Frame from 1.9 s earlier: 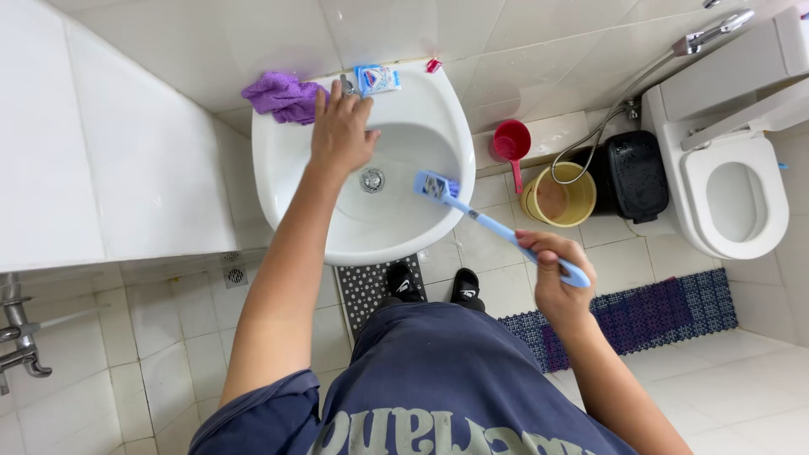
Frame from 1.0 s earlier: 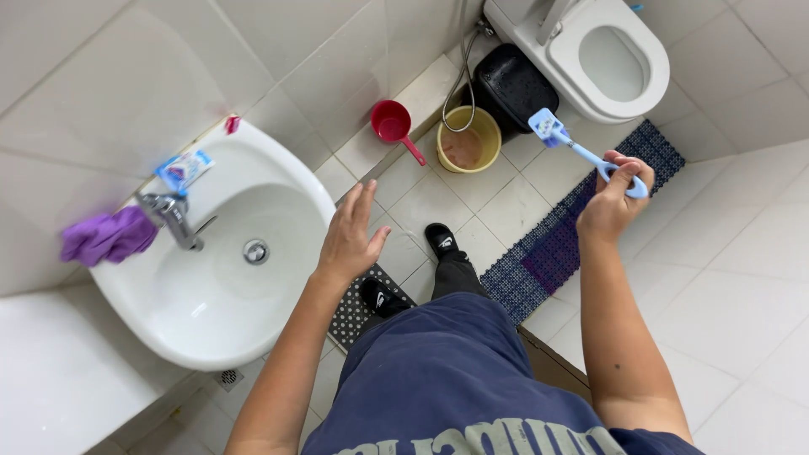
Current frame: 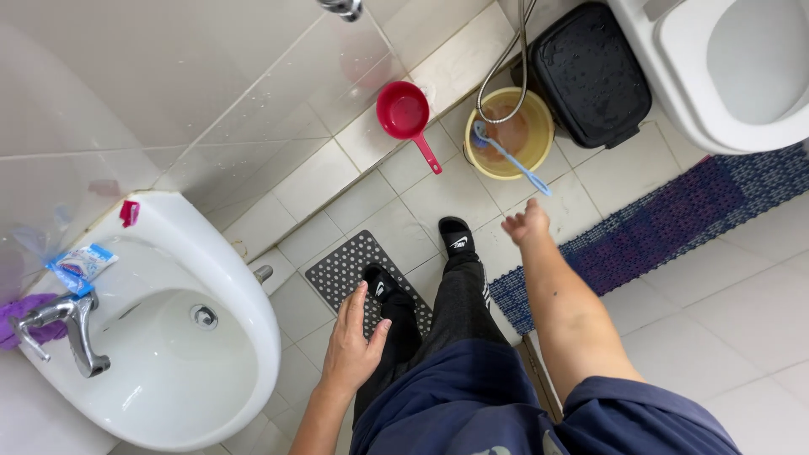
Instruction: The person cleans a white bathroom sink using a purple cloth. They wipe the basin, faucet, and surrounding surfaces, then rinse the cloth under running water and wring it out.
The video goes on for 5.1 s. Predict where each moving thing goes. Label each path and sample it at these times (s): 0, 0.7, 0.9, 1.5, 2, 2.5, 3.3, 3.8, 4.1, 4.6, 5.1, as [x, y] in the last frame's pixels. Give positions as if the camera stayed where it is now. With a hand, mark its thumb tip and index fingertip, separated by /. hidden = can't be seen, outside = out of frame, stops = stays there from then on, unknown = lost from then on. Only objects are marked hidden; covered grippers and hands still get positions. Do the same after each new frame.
purple cloth: [28, 320] [28, 320] [28, 320] [300, 169] [269, 224] [408, 264] [385, 250] [376, 251] [367, 254] [295, 261] [256, 208]
chrome faucet lever: [46, 318] [46, 318] [46, 318] [46, 318] [46, 318] [46, 318] [377, 163] [365, 167] [377, 153] stops
left hand: [386, 320]/[361, 279] [366, 279]/[352, 251] [360, 271]/[347, 245] [358, 275]/[343, 250] [286, 214]/[291, 203] [386, 208]/[372, 197] [404, 170]/[384, 186] [371, 192]/[348, 182] [351, 226]/[346, 220] [298, 249]/[289, 242] [259, 192]/[227, 178]
right hand: [534, 196]/[527, 204] [482, 201]/[477, 195] [413, 195]/[410, 187] [336, 174]/[347, 137] [311, 218]/[305, 185] [433, 234]/[433, 216] [397, 213]/[388, 215] [385, 216]/[380, 214] [379, 219]/[373, 224] [330, 249]/[328, 236] [305, 185]/[299, 156]

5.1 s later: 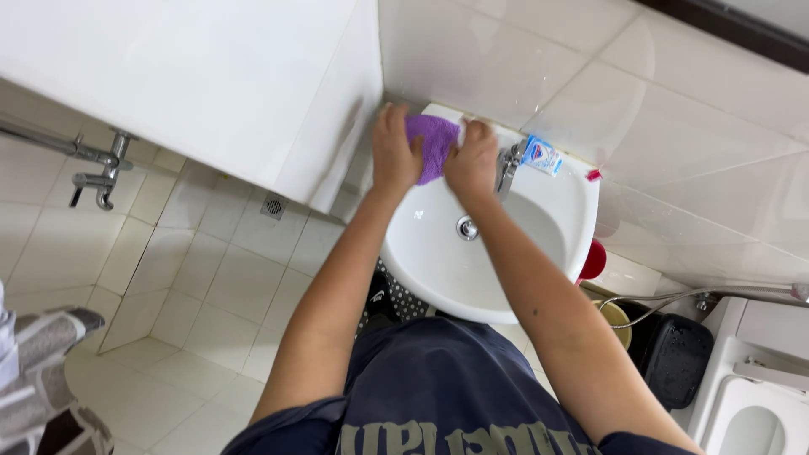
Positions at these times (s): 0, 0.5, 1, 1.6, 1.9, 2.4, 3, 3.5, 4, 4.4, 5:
purple cloth: [432, 143] [429, 121] [441, 129] [409, 195] [444, 145] [444, 171] [445, 271] [428, 266] [400, 226] [415, 272] [392, 228]
left hand: [415, 134]/[400, 108] [422, 152]/[427, 123] [452, 169]/[444, 134] [417, 230]/[416, 199] [453, 175]/[454, 141] [449, 201]/[452, 172] [478, 293]/[452, 295] [465, 300]/[455, 292] [333, 303]/[340, 288] [321, 297]/[327, 281] [314, 296]/[322, 279]
right hand: [452, 148]/[463, 122] [421, 177]/[430, 136] [476, 225]/[492, 203] [569, 271]/[589, 256] [565, 267]/[583, 247] [576, 288]/[599, 274] [489, 273]/[484, 262] [457, 255]/[448, 246] [378, 228]/[398, 220] [406, 285]/[426, 267] [385, 229]/[399, 242]

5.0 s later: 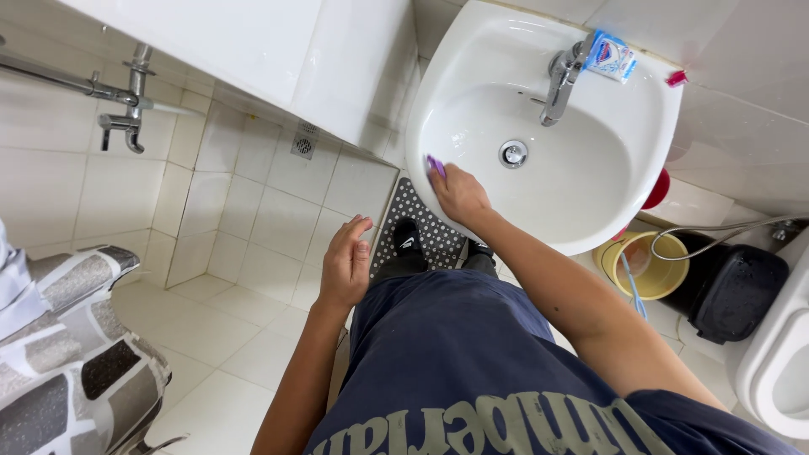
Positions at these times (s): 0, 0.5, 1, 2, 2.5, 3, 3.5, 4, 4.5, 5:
purple cloth: [437, 167] [460, 200] [489, 220] [446, 209] [501, 225] [605, 198] [613, 181] [637, 146] [628, 152] [627, 162]
left hand: [365, 239]/[371, 222] [362, 237]/[367, 218] [368, 240]/[372, 219] [437, 223]/[428, 195] [483, 192]/[478, 176] [481, 195]/[474, 179] stops
right hand: [431, 169]/[445, 183] [456, 209]/[447, 198] [489, 226]/[478, 214] [444, 225]/[454, 191] [471, 222]/[476, 228] [571, 219]/[577, 216] [609, 188]/[617, 171] [634, 169]/[645, 138] [607, 164]/[626, 133] [610, 190]/[632, 156]

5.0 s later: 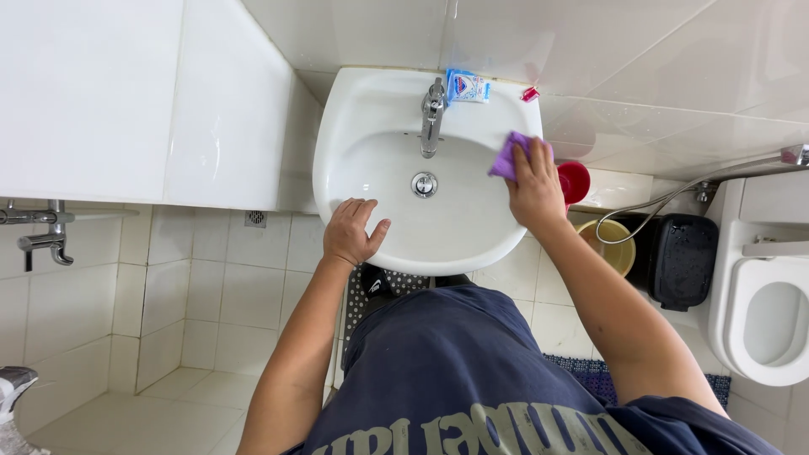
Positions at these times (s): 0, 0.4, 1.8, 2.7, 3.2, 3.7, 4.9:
purple cloth: [512, 155] [507, 132] [402, 191] [436, 240] [432, 249] [378, 227] [325, 116]
left hand: [389, 220]/[374, 204] [389, 220]/[376, 204] [388, 216]/[374, 200] [390, 213]/[376, 197] [388, 213]/[376, 195] [394, 220]/[374, 182] [306, 182]/[298, 159]
right hand: [506, 183]/[514, 148] [491, 155]/[526, 118] [382, 220]/[377, 185] [431, 248]/[435, 244] [434, 249]/[436, 246] [382, 240]/[387, 245] [305, 125]/[303, 105]

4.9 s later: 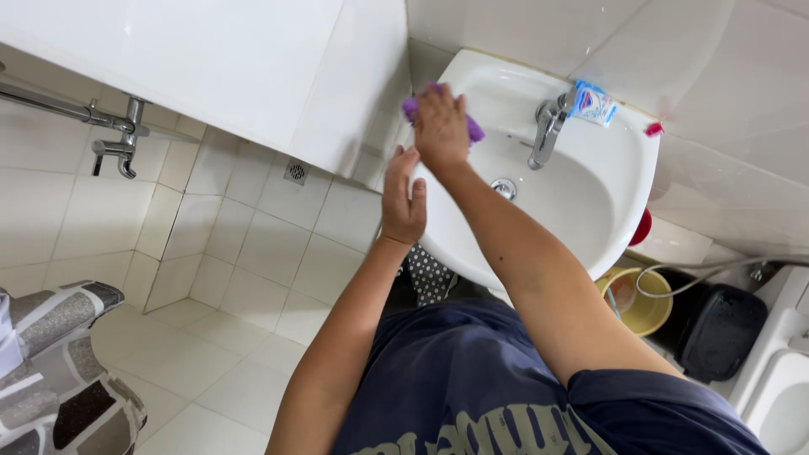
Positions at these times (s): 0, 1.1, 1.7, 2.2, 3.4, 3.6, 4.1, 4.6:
purple cloth: [441, 114] [463, 119] [424, 138] [426, 157] [631, 257] [538, 276] [583, 261] [459, 257]
left hand: [421, 180]/[416, 153] [446, 187]/[432, 159] [442, 189]/[422, 160] [440, 199]/[426, 164] [484, 218]/[465, 197] stops
right hand: [419, 117]/[422, 96] [453, 128]/[450, 102] [424, 177]/[411, 142] [411, 200]/[412, 169] [584, 274]/[586, 276] [501, 277]/[495, 273] [520, 263]/[534, 273] [457, 239]/[454, 243]

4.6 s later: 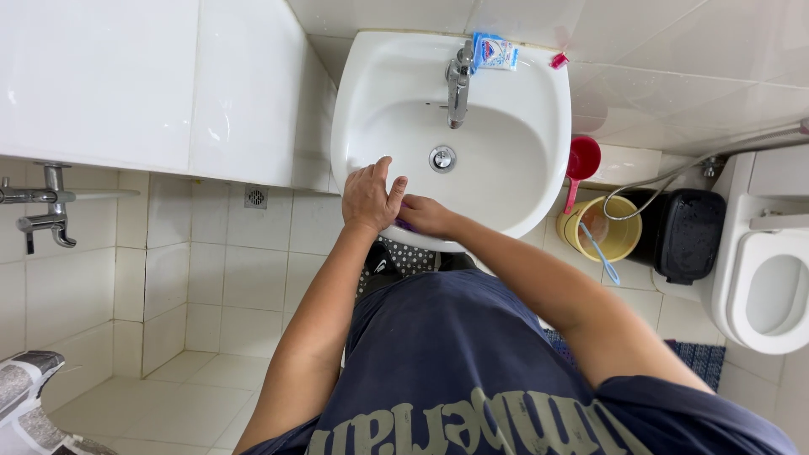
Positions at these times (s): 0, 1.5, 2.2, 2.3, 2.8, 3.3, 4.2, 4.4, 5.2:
purple cloth: [404, 222] [404, 221] [497, 211] [522, 183] [539, 172] [534, 191] [539, 142] [526, 96] [506, 102]
right hand: [395, 206]/[397, 211] [401, 214]/[397, 209] [481, 221]/[485, 218] [502, 205]/[508, 201] [526, 192]/[535, 165] [511, 212]/[515, 187] [532, 167]/[535, 131] [507, 121]/[512, 80] [502, 127]/[477, 107]

